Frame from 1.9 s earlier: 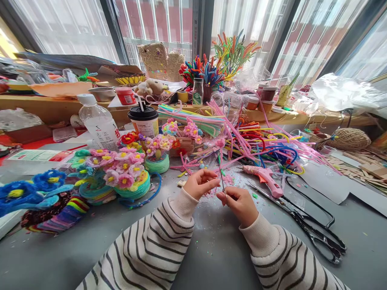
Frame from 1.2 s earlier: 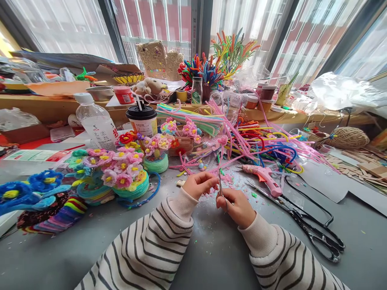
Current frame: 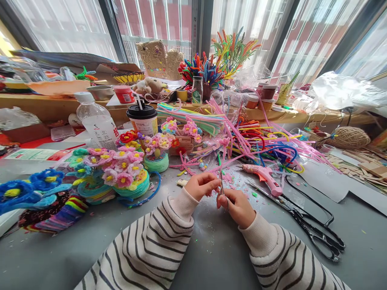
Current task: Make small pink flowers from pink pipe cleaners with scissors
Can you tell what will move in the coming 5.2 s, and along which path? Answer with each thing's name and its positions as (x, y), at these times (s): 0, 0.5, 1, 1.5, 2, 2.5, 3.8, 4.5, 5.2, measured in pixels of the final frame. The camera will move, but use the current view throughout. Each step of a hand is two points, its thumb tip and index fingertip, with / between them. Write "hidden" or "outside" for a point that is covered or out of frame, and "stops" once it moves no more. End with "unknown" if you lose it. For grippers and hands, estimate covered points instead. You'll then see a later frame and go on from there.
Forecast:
pink pipe cleaner flower with stem: (223, 156) (218, 156) (219, 155) (219, 155) (221, 155) (220, 156) (222, 159) (215, 158) (218, 160)

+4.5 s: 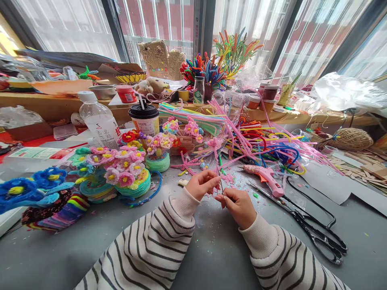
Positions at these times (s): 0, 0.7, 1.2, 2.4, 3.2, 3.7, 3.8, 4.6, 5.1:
pink pipe cleaner flower with stem: (216, 158) (219, 160) (220, 159) (221, 159) (227, 162) (226, 163) (226, 163) (220, 162) (223, 162)
left hand: (223, 179)/(217, 182) (225, 183)/(218, 187) (224, 181)/(219, 185) (224, 183)/(217, 186) (227, 186)/(218, 187) (228, 188)/(220, 189) (228, 189)/(220, 189) (226, 184)/(218, 184) (227, 185)/(219, 186)

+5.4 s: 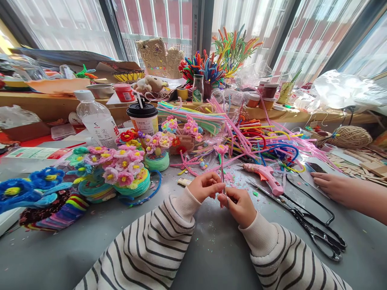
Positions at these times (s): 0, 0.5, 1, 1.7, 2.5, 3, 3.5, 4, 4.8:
right hand: (217, 195)/(225, 210) (217, 193)/(229, 207) (221, 193)/(219, 205) (219, 190)/(222, 204) (218, 196)/(222, 207) (216, 193)/(226, 206) (221, 195)/(215, 202) (218, 191)/(228, 205) (216, 195)/(222, 205)

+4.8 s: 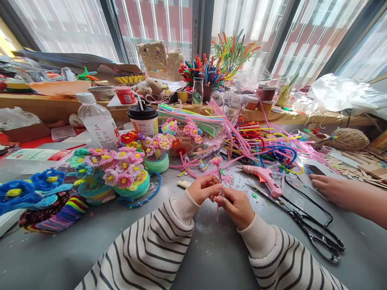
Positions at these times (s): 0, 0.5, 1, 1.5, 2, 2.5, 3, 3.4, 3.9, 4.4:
left hand: (226, 187)/(217, 190) (223, 184)/(217, 188) (224, 184)/(217, 189) (221, 180)/(220, 187) (223, 182)/(218, 190) (222, 181)/(217, 190) (223, 181)/(218, 189) (224, 182)/(219, 190) (221, 179)/(217, 185) (222, 183)/(218, 189)
right hand: (215, 196)/(221, 207) (216, 197)/(223, 207) (216, 194)/(227, 207) (221, 195)/(219, 208) (224, 197)/(219, 212) (219, 196)/(220, 211) (219, 197)/(220, 212) (219, 195)/(221, 210) (215, 195)/(225, 209) (218, 197)/(220, 210)

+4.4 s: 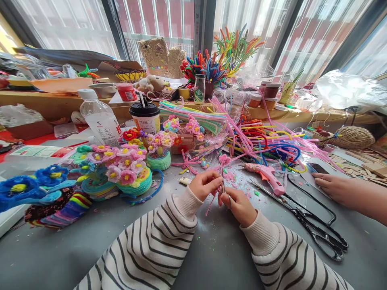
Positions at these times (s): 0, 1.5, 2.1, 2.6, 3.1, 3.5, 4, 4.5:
right hand: (221, 194)/(222, 207) (221, 194)/(221, 208) (218, 198)/(221, 212) (218, 198)/(221, 213) (217, 193)/(234, 204) (217, 194)/(232, 204) (226, 195)/(217, 211) (225, 193)/(216, 210)

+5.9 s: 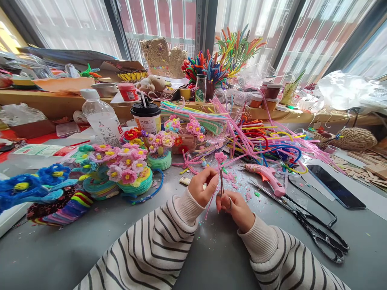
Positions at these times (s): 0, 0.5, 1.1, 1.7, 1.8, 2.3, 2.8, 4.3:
left hand: (218, 177)/(217, 185) (219, 178)/(217, 185) (222, 181)/(220, 187) (221, 181)/(219, 186) (221, 181)/(219, 187) (221, 182)/(220, 187) (221, 181)/(219, 187) (217, 169)/(214, 174)

